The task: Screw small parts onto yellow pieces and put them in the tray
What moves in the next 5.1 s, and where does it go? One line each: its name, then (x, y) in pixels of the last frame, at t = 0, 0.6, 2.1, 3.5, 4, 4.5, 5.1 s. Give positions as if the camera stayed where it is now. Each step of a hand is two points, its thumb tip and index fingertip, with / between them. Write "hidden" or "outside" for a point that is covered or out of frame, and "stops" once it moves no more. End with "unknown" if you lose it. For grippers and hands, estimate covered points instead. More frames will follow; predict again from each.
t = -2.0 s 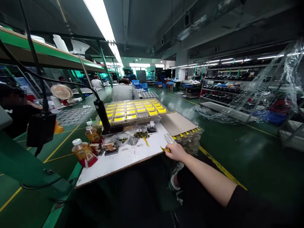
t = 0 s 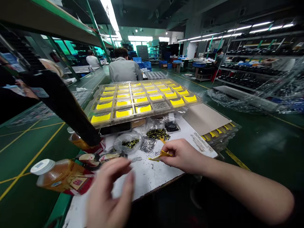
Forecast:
yellow plastic piece: (161, 156) (140, 175) (138, 171) (144, 177) stops
right hand: (162, 158)/(164, 159) (138, 172)/(137, 167) (166, 143)/(166, 145) (139, 164)/(142, 167) (140, 167)/(142, 169) (140, 167)/(142, 170) (140, 168)/(141, 174)

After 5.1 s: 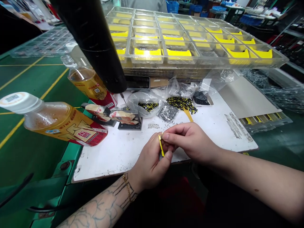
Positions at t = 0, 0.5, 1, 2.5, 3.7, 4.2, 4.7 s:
yellow plastic piece: (161, 146) (156, 140) (155, 138) (154, 141) (155, 141) stops
small black and yellow part: (163, 131) (164, 128) (164, 127) (164, 137) (163, 138) stops
left hand: (172, 150)/(172, 150) (163, 144)/(161, 150) (163, 141)/(163, 142) (159, 145)/(160, 152) (160, 145)/(161, 153) (160, 143)/(162, 150) (162, 145)/(163, 151)
right hand: (163, 137)/(163, 145) (165, 128)/(165, 134) (165, 129)/(163, 132) (165, 138)/(165, 144) stops

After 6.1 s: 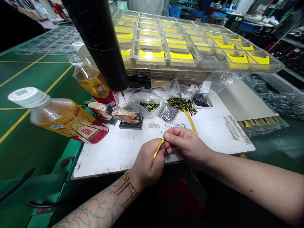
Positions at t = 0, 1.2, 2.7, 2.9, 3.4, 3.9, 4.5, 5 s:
yellow plastic piece: (159, 148) (159, 139) (157, 139) (157, 140) (156, 138) (160, 140) stops
left hand: (164, 147)/(166, 155) (165, 142)/(164, 149) (163, 143)/(166, 147) (165, 145)/(168, 146) (162, 143)/(167, 146) (167, 145)/(164, 151) (168, 146)/(169, 149) (167, 145)/(170, 147)

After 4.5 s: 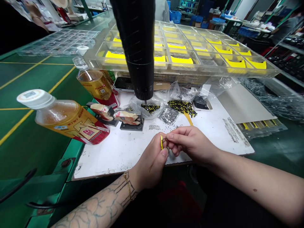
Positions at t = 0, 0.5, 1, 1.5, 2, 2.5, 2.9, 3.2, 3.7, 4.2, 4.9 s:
yellow plastic piece: (161, 142) (161, 141) (160, 139) (162, 140) (163, 141) (162, 141) (163, 142) (163, 143) (163, 136) (160, 138) (161, 142)
left hand: (169, 147)/(170, 150) (168, 147)/(171, 149) (163, 142)/(165, 150) (163, 144)/(163, 153) (166, 147)/(166, 154) (166, 147)/(168, 154) (167, 147)/(168, 153) (168, 148)/(168, 154) (163, 139)/(170, 132) (165, 141)/(166, 136) (168, 147)/(166, 143)
right hand: (167, 136)/(166, 144) (167, 139)/(164, 144) (166, 140)/(165, 143) (168, 143)/(169, 147) (168, 142)/(170, 148) (167, 144)/(169, 151) (167, 145)/(168, 151) (168, 142)/(170, 148) (168, 136)/(169, 144) (169, 138)/(167, 143) (170, 141)/(170, 148)

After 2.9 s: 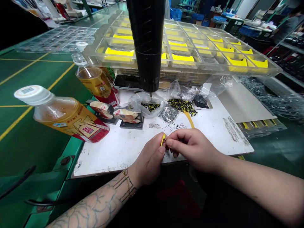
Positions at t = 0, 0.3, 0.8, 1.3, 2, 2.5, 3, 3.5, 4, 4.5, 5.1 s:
black electric screwdriver: (148, 41) (148, 41) (148, 41) (148, 41) (148, 41) (148, 41) (148, 41) (148, 41) (148, 41) (169, 69) (186, 92)
yellow plastic piece: (163, 140) (163, 141) (163, 134) (160, 136) (161, 140) (162, 141) (161, 140) (161, 138) (160, 132) (155, 132) (150, 129)
small black and yellow part: hidden hidden hidden (168, 135) (169, 139) (170, 141) (168, 138) (169, 136) (165, 132) (159, 128) (158, 126)
left hand: (167, 145)/(168, 151) (168, 146)/(168, 152) (163, 137)/(170, 131) (165, 139)/(166, 134) (168, 146)/(166, 141) (169, 147)/(168, 142) (167, 146)/(166, 142) (166, 143)/(167, 139) (156, 129)/(162, 133) (150, 125)/(155, 128) (155, 129)/(155, 125)
right hand: (168, 143)/(169, 149) (168, 140)/(170, 146) (168, 134)/(169, 142) (169, 136)/(167, 141) (170, 139)/(171, 146) (170, 141)/(172, 148) (170, 140)/(170, 146) (171, 136)/(170, 142) (167, 111)/(166, 105) unknown

